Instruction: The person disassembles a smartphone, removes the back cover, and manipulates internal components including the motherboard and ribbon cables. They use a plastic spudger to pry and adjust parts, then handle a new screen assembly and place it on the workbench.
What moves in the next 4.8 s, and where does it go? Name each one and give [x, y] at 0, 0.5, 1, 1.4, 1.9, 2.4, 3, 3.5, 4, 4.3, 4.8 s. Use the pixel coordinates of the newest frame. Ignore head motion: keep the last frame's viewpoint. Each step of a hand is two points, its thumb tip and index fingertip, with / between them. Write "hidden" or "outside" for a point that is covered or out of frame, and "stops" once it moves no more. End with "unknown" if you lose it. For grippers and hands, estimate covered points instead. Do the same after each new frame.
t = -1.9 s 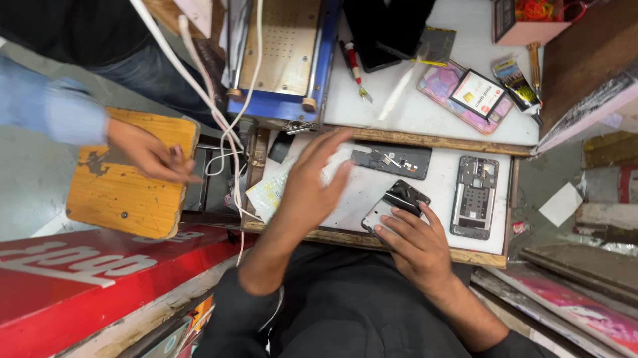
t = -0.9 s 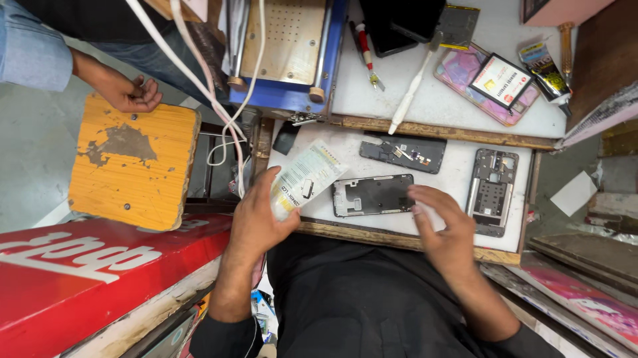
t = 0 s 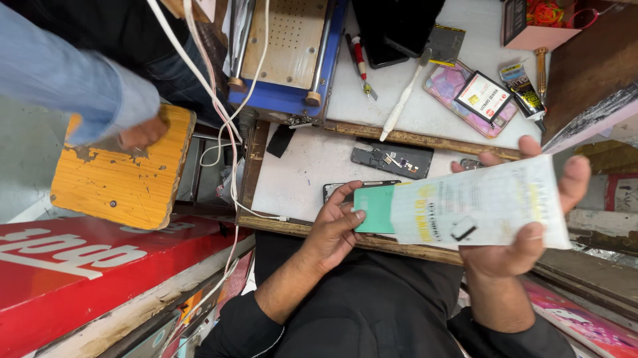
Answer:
white LCD packaging sleeve: [480, 207] [531, 69] [498, 68] stops
replacement screen with green backing: [377, 210] [358, 179] [358, 204] [338, 234] [300, 200] [302, 198] [298, 204] [332, 212] [341, 213] [369, 215] [398, 218]
phone chassis with motherboard: [359, 189] [359, 189] [359, 189] [359, 189] [359, 189] [362, 201] [392, 191] [415, 192] [422, 198] [414, 210] [432, 214]
left hand: [362, 214]/[361, 185] [323, 202]/[321, 180] [322, 217]/[322, 191] [351, 262]/[338, 197] [302, 211]/[307, 175] [294, 204]/[314, 177] [305, 226]/[307, 179] [343, 252]/[317, 184] [352, 252]/[324, 184] [373, 251]/[357, 187] [396, 261]/[389, 196]
right hand: [530, 223]/[577, 169] [567, 97]/[625, 72] [410, 202]/[397, 197] [378, 228]/[368, 226] [408, 227]/[400, 182] [404, 233]/[402, 181] [431, 212]/[430, 143] [461, 222]/[466, 139] [460, 229]/[476, 143] [432, 239]/[456, 154] [422, 248]/[436, 165]

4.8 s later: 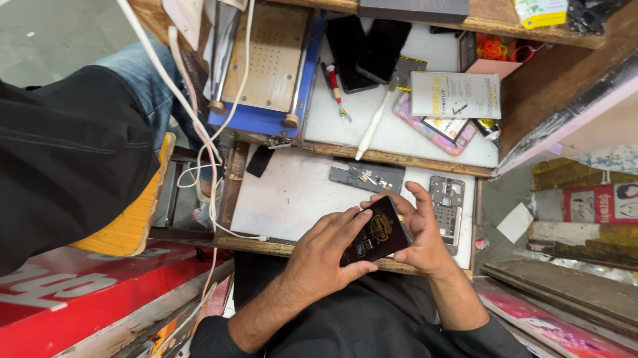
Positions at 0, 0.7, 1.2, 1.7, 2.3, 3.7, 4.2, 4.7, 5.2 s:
replacement screen with green backing: [373, 233] [377, 226] [383, 219] [379, 221] [385, 225] hidden hidden hidden hidden
phone chassis with motherboard: [399, 227] hidden hidden hidden hidden [381, 233] [369, 242] [367, 242] [373, 242]
left hand: [373, 275]/[364, 212] [376, 261]/[369, 207] [370, 252]/[348, 201] [327, 236]/[335, 229] [339, 244]/[342, 232] [370, 288]/[371, 273] [349, 243]/[355, 226] [346, 241]/[353, 224] [355, 244]/[360, 227]
right hand: [396, 260]/[405, 182] [414, 252]/[395, 188] [415, 220]/[402, 207] [427, 220]/[413, 203] [431, 217]/[417, 198] [417, 205]/[370, 192] [405, 213]/[356, 204] [397, 211]/[356, 203] [402, 214]/[366, 206]

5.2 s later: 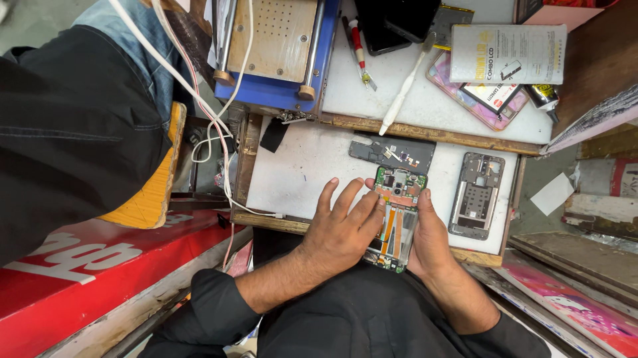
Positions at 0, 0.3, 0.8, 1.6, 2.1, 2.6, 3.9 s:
phone chassis with motherboard: [394, 219] [421, 221] [424, 194] [421, 208] [414, 211] [404, 210] [406, 207]
left hand: [374, 221]/[380, 204] [371, 216]/[373, 193] [405, 243]/[413, 217] [385, 211]/[377, 212] [389, 218]/[374, 211] [394, 196]/[376, 189] [490, 96]/[495, 57]
right hand: [428, 191]/[388, 180] [464, 199]/[422, 177] [468, 190]/[432, 157] [454, 195]/[435, 165] [402, 209]/[421, 172] [406, 214]/[404, 173] [416, 208]/[411, 176]

